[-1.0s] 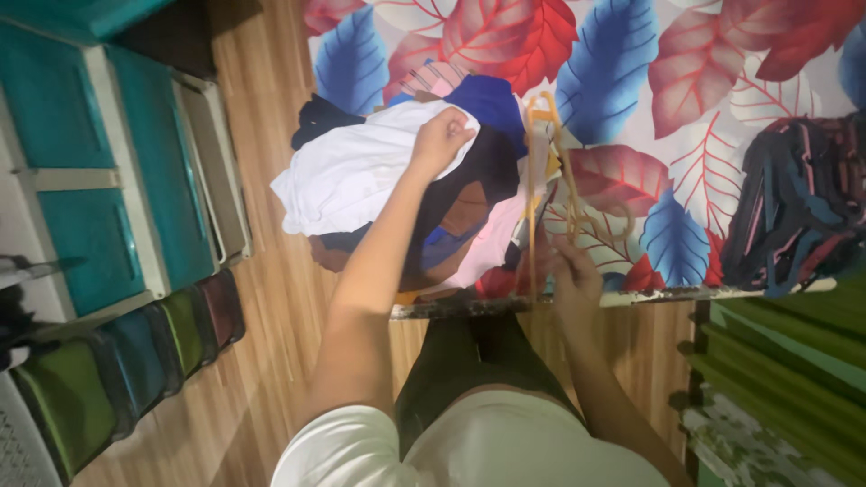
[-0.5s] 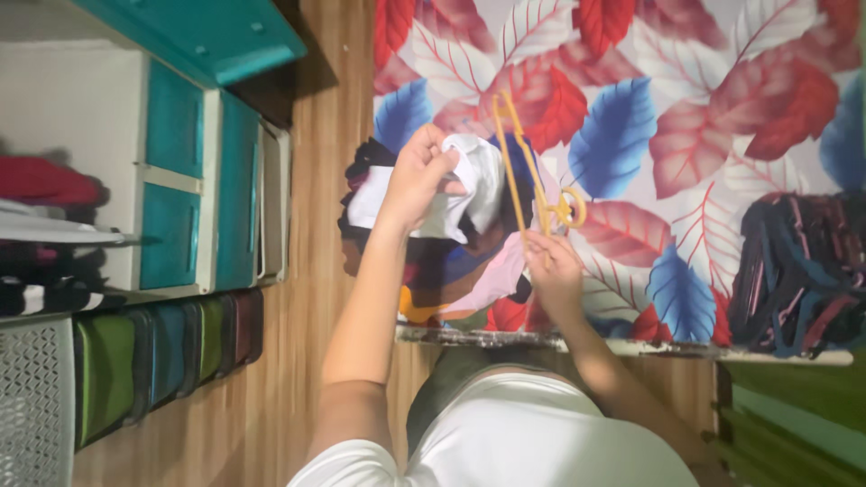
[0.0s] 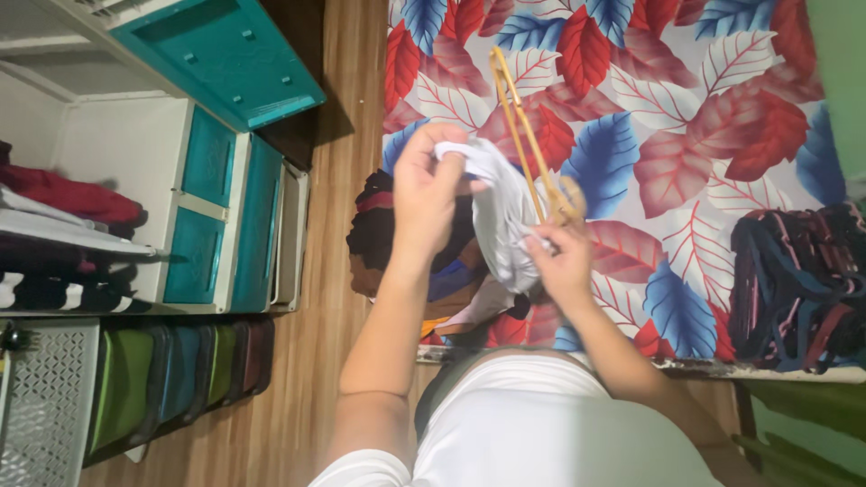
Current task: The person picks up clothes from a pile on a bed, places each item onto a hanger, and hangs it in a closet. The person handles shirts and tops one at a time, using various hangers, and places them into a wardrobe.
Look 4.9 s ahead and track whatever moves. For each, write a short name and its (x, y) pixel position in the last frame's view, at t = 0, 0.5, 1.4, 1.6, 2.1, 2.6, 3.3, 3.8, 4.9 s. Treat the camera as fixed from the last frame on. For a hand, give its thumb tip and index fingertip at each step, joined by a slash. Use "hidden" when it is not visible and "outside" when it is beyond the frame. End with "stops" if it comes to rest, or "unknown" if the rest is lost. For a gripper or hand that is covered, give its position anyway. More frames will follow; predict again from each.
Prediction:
white shirt: (503, 216) (527, 262) (505, 244) (519, 258) (484, 248) (494, 246) (487, 260) (482, 262) (193, 383)
yellow plastic hanger: (534, 156) (652, 151) (626, 248) (593, 236) (576, 221) (519, 210) (510, 209) (475, 211) (105, 322)
left hand: (458, 155)/(461, 141) (431, 222)/(446, 211) (480, 232)/(503, 188) (519, 237)/(546, 206) (543, 220)/(565, 200) (483, 211)/(495, 195) (488, 218)/(498, 198) (394, 237)/(385, 220) (187, 351)/(152, 314)
right hand: (529, 240)/(534, 232) (632, 226)/(635, 224) (655, 260)/(654, 244) (610, 248)/(601, 228) (555, 264)/(542, 250) (618, 263)/(605, 252) (581, 248)/(574, 213) (551, 226)/(540, 211) (222, 361)/(212, 337)

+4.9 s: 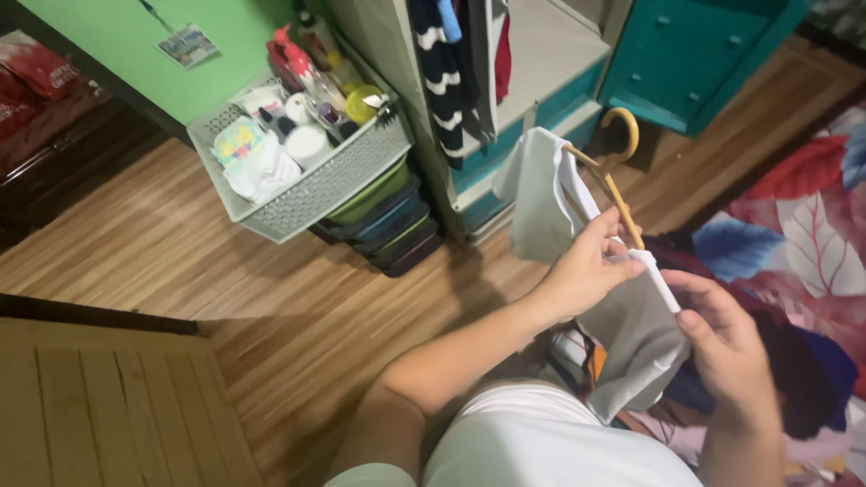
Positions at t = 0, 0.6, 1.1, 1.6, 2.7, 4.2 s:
white shirt: (602, 291) (579, 138) outside outside outside outside
yellow plastic hanger: (609, 187) outside outside outside outside hidden
left hand: (641, 270)/(636, 214) (648, 85)/(628, 16) outside outside outside outside
right hand: (679, 315)/(666, 281) (697, 126)/(672, 120) outside outside outside outside

